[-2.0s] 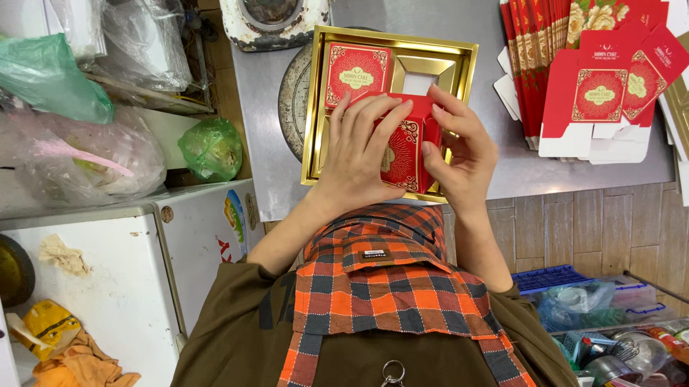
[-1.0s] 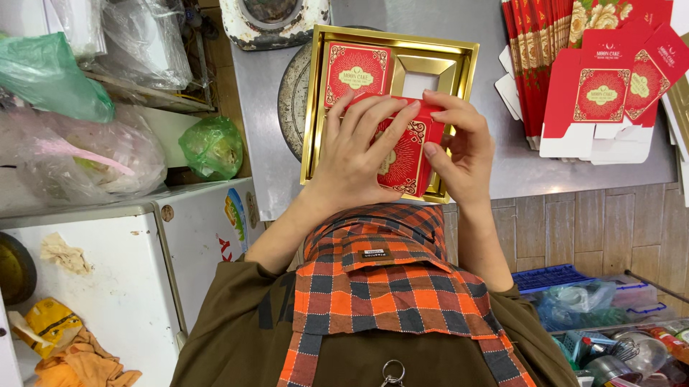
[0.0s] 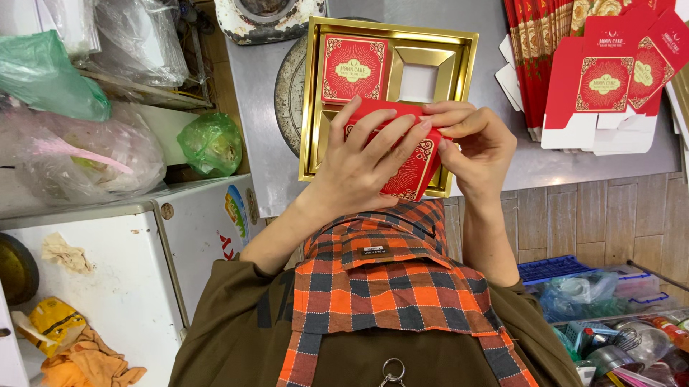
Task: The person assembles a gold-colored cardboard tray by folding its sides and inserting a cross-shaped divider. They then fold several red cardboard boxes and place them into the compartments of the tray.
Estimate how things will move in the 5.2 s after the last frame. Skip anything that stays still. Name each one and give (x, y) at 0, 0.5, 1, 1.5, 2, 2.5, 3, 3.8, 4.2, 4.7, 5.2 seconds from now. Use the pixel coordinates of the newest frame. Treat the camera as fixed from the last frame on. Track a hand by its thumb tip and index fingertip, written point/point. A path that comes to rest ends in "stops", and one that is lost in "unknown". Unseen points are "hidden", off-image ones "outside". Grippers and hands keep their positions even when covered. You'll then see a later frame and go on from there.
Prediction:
red mooncake box: (395, 148) (396, 155) (393, 152) (392, 153) (394, 155) (401, 136) (404, 151) (406, 156) (410, 161) (421, 157) (427, 152)
left hand: (402, 194)/(425, 124) (404, 203)/(421, 124) (405, 191)/(421, 123) (407, 191)/(419, 124) (407, 198)/(423, 127) (409, 151)/(392, 111) (397, 144)/(389, 135) (408, 169)/(408, 89) (410, 153)/(419, 133) (391, 142)/(394, 134) (405, 159)/(377, 124)
right hand: (437, 138)/(449, 136) (440, 152)/(442, 140) (437, 136)/(442, 131) (435, 137)/(439, 129) (443, 149)/(441, 140) (407, 165)/(428, 99) (409, 177)/(417, 119) (417, 175)/(425, 130) (423, 167)/(432, 137) (464, 154)/(471, 125) (471, 161)/(484, 123)

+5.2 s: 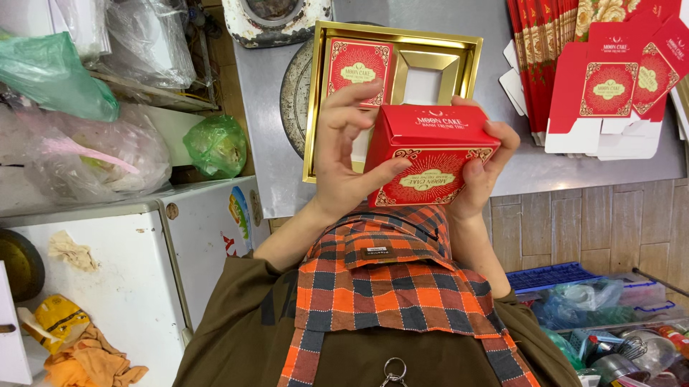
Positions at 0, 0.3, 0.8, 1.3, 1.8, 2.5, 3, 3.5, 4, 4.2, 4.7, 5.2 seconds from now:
red mooncake box: (431, 154) (443, 155) (436, 162) (427, 173) (423, 181) (419, 166) (422, 176) (426, 169) (423, 171) (425, 171) (424, 176) (422, 176)
left hand: (409, 161)/(382, 125) (405, 174)/(395, 162) (391, 161)/(392, 149) (375, 171)/(386, 160) (391, 181)/(392, 166) (404, 177)/(392, 143) (401, 178)/(391, 159) (403, 178)/(395, 154) (404, 176)/(394, 153) (403, 180)/(385, 152) (411, 177)/(389, 163) (410, 179)/(390, 157)
right hand: (474, 163)/(487, 126) (476, 183)/(497, 149) (477, 173)/(488, 134) (467, 163)/(461, 116) (472, 157)/(455, 112) (469, 168)/(470, 138) (477, 162)/(474, 137) (468, 173)/(478, 150) (469, 165)/(490, 137) (470, 166)/(483, 147) (473, 162)/(481, 152) (472, 163)/(477, 150)

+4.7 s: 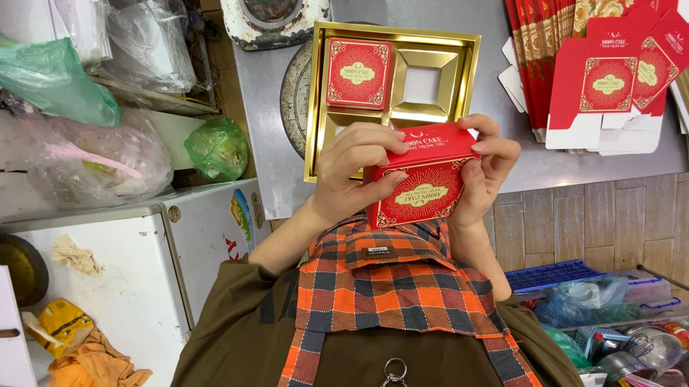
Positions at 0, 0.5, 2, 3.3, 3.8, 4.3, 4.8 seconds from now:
red mooncake box: (421, 174) (419, 175) (407, 130) (420, 88) (417, 75) stops
gold cardboard tray with divider: (391, 108) (391, 108) (391, 108) (383, 112) (376, 107) stops
left hand: (408, 175)/(386, 162) (406, 178)/(386, 156) (375, 125)/(361, 75) (340, 133)/(307, 74) (336, 130)/(312, 68) stops
right hand: (470, 159)/(478, 149) (469, 160)/(474, 147) (404, 187)/(472, 99) (434, 122)/(413, 62) (418, 109)/(416, 50) (421, 112)/(397, 57) (404, 96)/(400, 56)

